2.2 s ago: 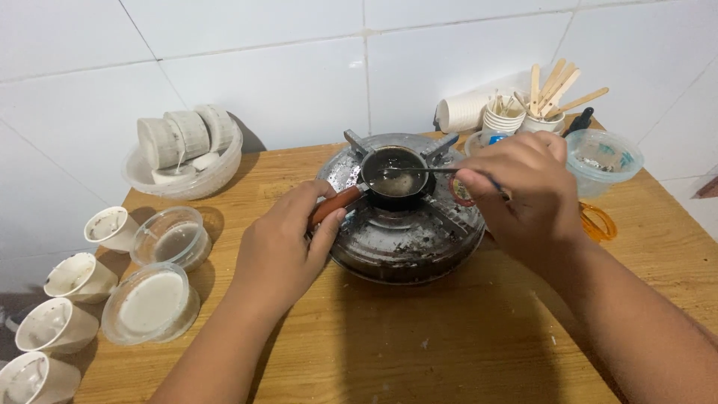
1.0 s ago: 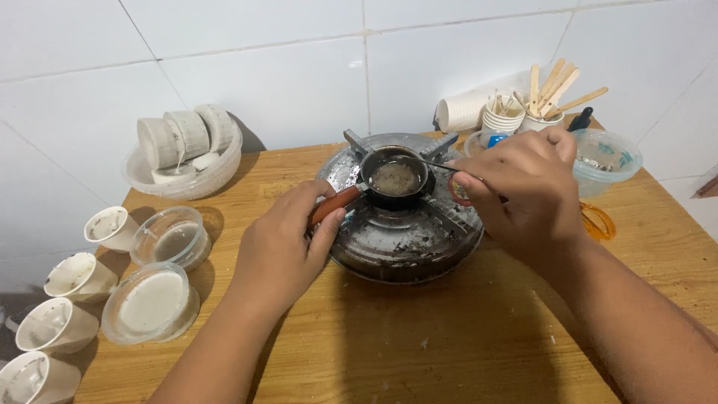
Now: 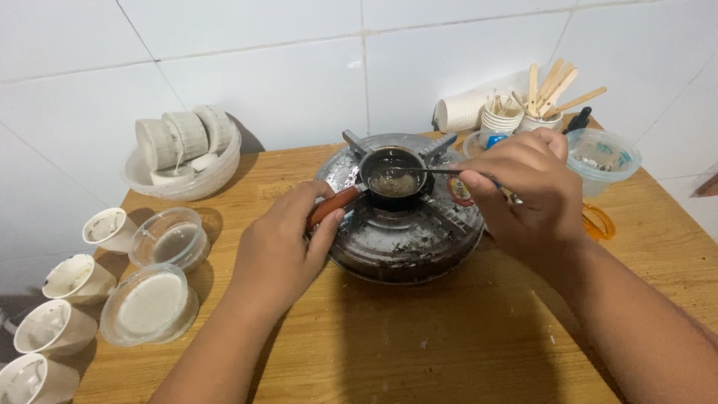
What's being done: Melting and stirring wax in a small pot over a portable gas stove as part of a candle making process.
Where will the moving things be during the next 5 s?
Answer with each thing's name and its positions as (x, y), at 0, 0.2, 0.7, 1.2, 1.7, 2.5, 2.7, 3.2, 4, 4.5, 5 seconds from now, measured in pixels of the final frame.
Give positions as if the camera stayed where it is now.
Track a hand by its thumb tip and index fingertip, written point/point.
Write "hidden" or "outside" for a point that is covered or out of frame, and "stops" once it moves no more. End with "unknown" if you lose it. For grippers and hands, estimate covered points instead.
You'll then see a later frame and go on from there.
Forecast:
small metal spoon: (444, 172) (447, 173) (447, 165) (452, 164) (449, 168) (450, 169) (454, 169) (448, 168) (440, 168) (442, 172) (450, 152)
right hand: (470, 171)/(460, 190) (478, 165)/(478, 192) (473, 166)/(462, 183) (476, 162)/(472, 182) (478, 163)/(478, 195) (477, 163)/(474, 194) (482, 159)/(482, 186) (478, 161)/(479, 183) (485, 144)/(474, 171) (490, 150)/(475, 173) (495, 137)/(478, 155)

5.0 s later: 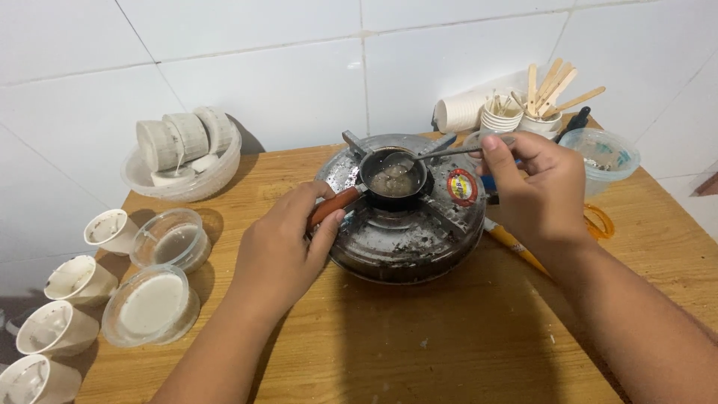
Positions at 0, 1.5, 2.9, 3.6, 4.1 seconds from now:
small metal spoon: (449, 153) (450, 157) (452, 164) (451, 172) (445, 166)
right hand: (493, 137)/(476, 155) (480, 149)/(474, 160) (481, 158)/(480, 176) (480, 163)/(482, 182) (472, 165)/(473, 184)

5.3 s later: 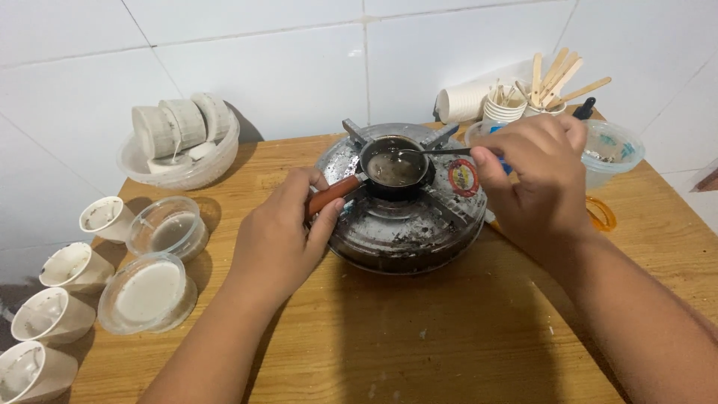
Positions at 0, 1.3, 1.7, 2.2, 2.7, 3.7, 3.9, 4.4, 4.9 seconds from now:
small metal spoon: (452, 151) (449, 153) (442, 162) (457, 155) (441, 163) (437, 163) (449, 153) (457, 156) (454, 155)
right hand: (480, 148)/(480, 165) (478, 150)/(476, 165) (473, 156)/(469, 175) (495, 146)/(491, 170) (469, 159)/(460, 177) (461, 166)/(456, 182) (472, 150)/(472, 164) (491, 147)/(488, 170) (483, 147)/(478, 166)

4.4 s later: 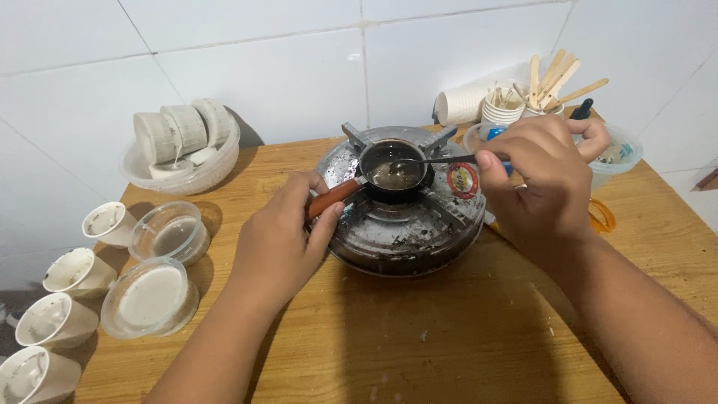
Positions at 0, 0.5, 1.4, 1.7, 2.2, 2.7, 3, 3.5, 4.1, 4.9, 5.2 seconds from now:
right hand: (487, 150)/(485, 172) (480, 150)/(475, 169) (490, 145)/(486, 163) (474, 151)/(471, 172) (478, 150)/(477, 175) (485, 147)/(480, 170) (478, 151)/(473, 175) (481, 149)/(466, 172) (489, 147)/(486, 170) (481, 148)/(481, 171) (479, 150)/(476, 178)

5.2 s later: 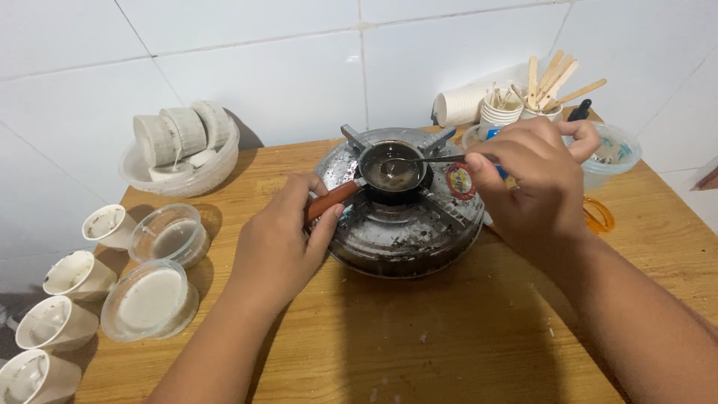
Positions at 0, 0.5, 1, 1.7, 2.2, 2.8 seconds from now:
right hand: (477, 151)/(474, 179) (481, 148)/(477, 172) (485, 148)/(482, 174) (461, 159)/(450, 169) (489, 146)/(480, 164) (459, 164)/(457, 190)

